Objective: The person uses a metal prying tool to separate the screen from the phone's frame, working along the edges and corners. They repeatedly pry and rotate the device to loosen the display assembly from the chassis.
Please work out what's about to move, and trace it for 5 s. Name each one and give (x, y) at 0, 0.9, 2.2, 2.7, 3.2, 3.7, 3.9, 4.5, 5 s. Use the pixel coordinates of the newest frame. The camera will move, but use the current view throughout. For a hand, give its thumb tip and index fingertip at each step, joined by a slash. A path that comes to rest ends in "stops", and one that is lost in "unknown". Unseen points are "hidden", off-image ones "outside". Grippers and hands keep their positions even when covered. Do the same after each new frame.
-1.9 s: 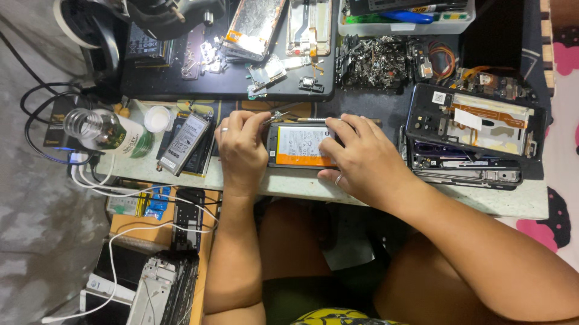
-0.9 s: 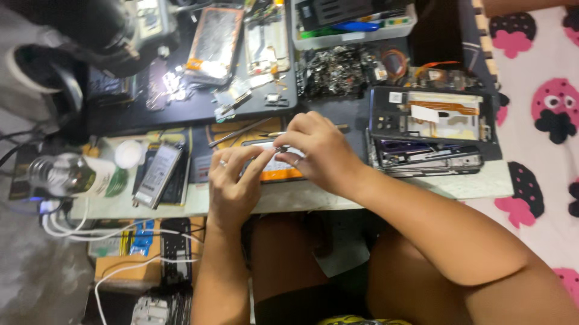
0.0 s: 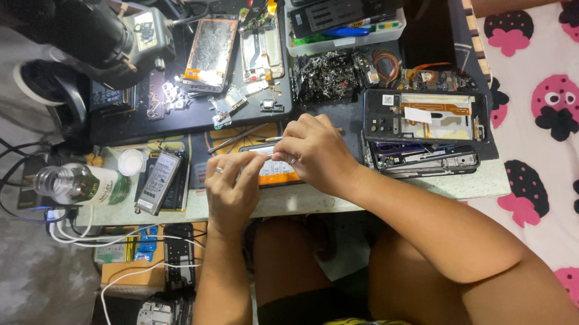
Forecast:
black phone with exposed orange-and-white battery: (279, 167) (279, 167) (279, 167) (279, 167) (279, 167) (277, 171) (276, 172) (288, 177) (289, 179)
silver screwdriver with red cap: (265, 157) (259, 160) (258, 158) (247, 148) (238, 146) (235, 151) (235, 150) (226, 158) (226, 158)
left hand: (257, 161)/(264, 154) (255, 161)/(250, 156) (256, 161)/(248, 155) (237, 160)/(234, 151) (225, 161)/(227, 147) (226, 160)/(228, 153) (231, 158)/(229, 152) (252, 223)/(251, 220) (278, 197)/(282, 190)
right hand: (274, 159)/(280, 154) (274, 159)/(284, 153) (273, 158)/(274, 146) (302, 129)/(299, 123) (305, 178)/(305, 152) (306, 191)/(295, 151) (305, 195)/(292, 152) (293, 202)/(294, 148) (298, 215)/(292, 154)

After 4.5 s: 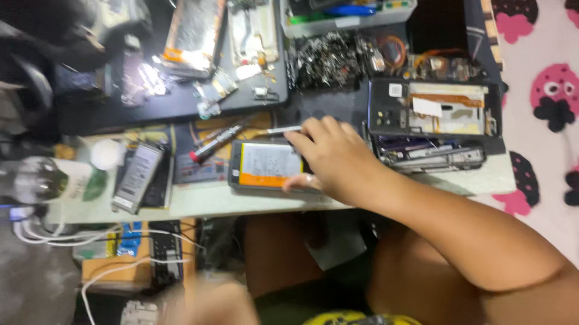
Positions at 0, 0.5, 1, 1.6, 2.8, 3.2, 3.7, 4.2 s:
black phone with exposed orange-and-white battery: (282, 165) (284, 168) (283, 178) (270, 178) (263, 157) (310, 93) (301, 90) (292, 83)
ribbed metal prying tool: (288, 130) (288, 130) (302, 124) (225, 140) (218, 154) stops
left hand: (242, 221)/(242, 219) (272, 191)/(276, 184) (279, 126)/(278, 125) (198, 161)/(200, 157) (228, 135)/(223, 128) (298, 176)/(283, 128) (269, 143)/(279, 129) (293, 171)/(277, 124)
right hand: (287, 190)/(288, 132) (292, 204)/(287, 138) (295, 202)/(294, 147) (295, 201)/(279, 144) (288, 177)/(289, 156) (299, 147)/(309, 89) (292, 132)/(320, 83) (291, 154)/(319, 62)

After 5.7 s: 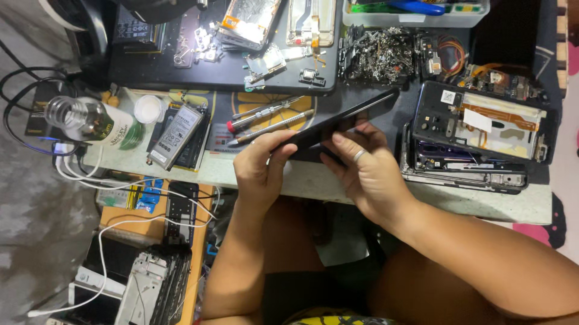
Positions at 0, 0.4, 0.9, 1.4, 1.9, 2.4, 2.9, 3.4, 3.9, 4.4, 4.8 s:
black phone with exposed orange-and-white battery: (335, 124) (335, 127) (324, 144) (334, 143) (340, 149) (333, 146) (329, 151) (324, 150) (323, 153) (324, 134) (319, 129)
ribbed metal prying tool: (270, 129) (270, 129) (270, 129) (270, 129) (270, 129) (270, 129) (270, 129) (270, 129) (276, 123) (213, 131) (248, 127)
left hand: (294, 142)/(288, 132) (295, 138)/(288, 129) (298, 143)/(289, 133) (306, 148)/(302, 138) (307, 155)/(305, 146) (286, 141)/(298, 136) (291, 150)/(292, 149) (244, 127)/(242, 121) (255, 137)/(269, 119) (232, 139)/(222, 125) (266, 133)/(240, 131)
right hand: (341, 141)/(353, 122) (340, 180)/(329, 158) (331, 134)/(335, 128) (341, 145)/(344, 137) (346, 151)/(349, 137) (353, 157)/(347, 149) (343, 157)/(345, 141) (336, 164)/(338, 150) (335, 163)/(336, 149) (334, 127)/(337, 123) (327, 132)/(324, 114)

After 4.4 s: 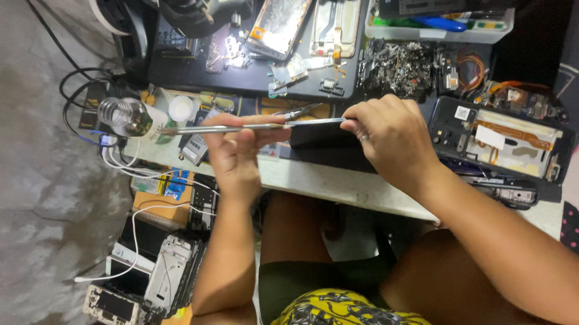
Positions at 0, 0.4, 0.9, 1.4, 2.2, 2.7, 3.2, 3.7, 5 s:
black phone with exposed orange-and-white battery: (335, 132) (329, 127) (325, 129) (324, 130) (321, 131) (325, 131) (321, 133) (323, 133) (317, 132)
ribbed metal prying tool: (226, 128) (242, 144) (248, 148) (249, 150) (248, 130) (276, 177) (252, 131) (253, 176) (290, 184)
left hand: (247, 133)/(239, 120) (279, 129)/(254, 127) (285, 134)/(262, 130) (288, 137)/(265, 132) (287, 127)/(267, 116) (305, 146)/(285, 155) (293, 130)/(273, 119) (286, 149)/(272, 146) (307, 153)/(295, 155)
right hand: (345, 125)/(348, 122) (338, 130)/(335, 113) (334, 133)/(333, 115) (333, 134)/(332, 118) (344, 138)/(329, 124) (342, 137)/(336, 130) (334, 139)/(332, 133) (330, 145)/(335, 132) (322, 122)/(330, 119)

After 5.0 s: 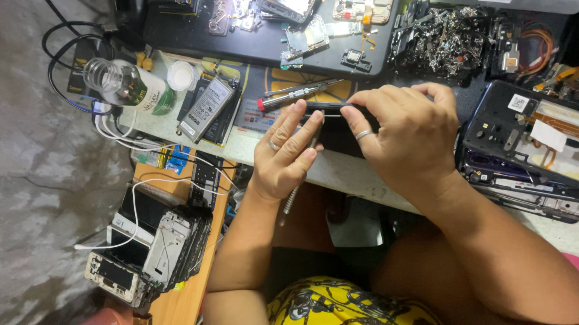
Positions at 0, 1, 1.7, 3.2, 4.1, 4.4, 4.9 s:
black phone with exposed orange-and-white battery: (338, 120) (341, 118) (350, 115) (348, 100) (366, 90) (356, 84) (319, 94)
ribbed metal prying tool: (300, 176) (253, 166) (263, 122) (280, 143) (286, 139) (275, 138) (243, 150)
left hand: (324, 143)/(309, 147) (282, 127)/(272, 118) (301, 92)/(293, 79) (322, 117)/(317, 87) (340, 146)/(306, 99) (321, 139)/(294, 100) (273, 119)/(294, 103)
right hand: (346, 109)/(356, 106) (346, 109)/(362, 110) (359, 108)/(368, 86) (367, 81)/(353, 73) (396, 91)/(375, 44) (368, 102)/(366, 55) (346, 102)/(354, 68)

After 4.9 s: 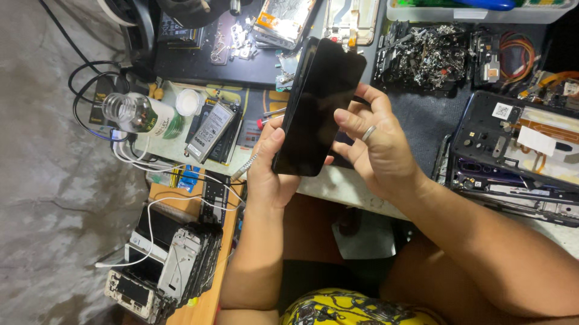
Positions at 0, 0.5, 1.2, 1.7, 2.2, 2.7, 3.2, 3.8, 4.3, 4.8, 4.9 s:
black phone with exposed orange-and-white battery: (318, 108) (335, 108) (324, 116) (329, 120) (331, 124) (334, 124) (316, 130) (313, 128) (315, 125) stops
ribbed metal prying tool: (251, 162) (258, 159) (268, 143) (317, 144) (317, 147) (319, 148) (255, 157) (241, 161) (250, 160) (255, 161) (256, 160)
left hand: (277, 133)/(296, 118) (289, 131)/(287, 119) (290, 112)/(295, 97) (325, 115)/(321, 103) (329, 115)/(324, 106) (335, 112)/(325, 110) (268, 119)/(265, 108) (272, 134)/(262, 116) (277, 140)/(259, 112) (285, 145)/(266, 117) (284, 142)/(262, 116)
right hand: (343, 114)/(350, 83) (427, 68)/(389, 85) (353, 108)/(358, 94) (346, 110)/(347, 102) (350, 112)/(352, 106) (348, 112)/(355, 107) (352, 112)/(354, 107) (353, 106)/(360, 99) (352, 103)/(359, 97) (352, 95)/(358, 89) (351, 95)/(358, 87)

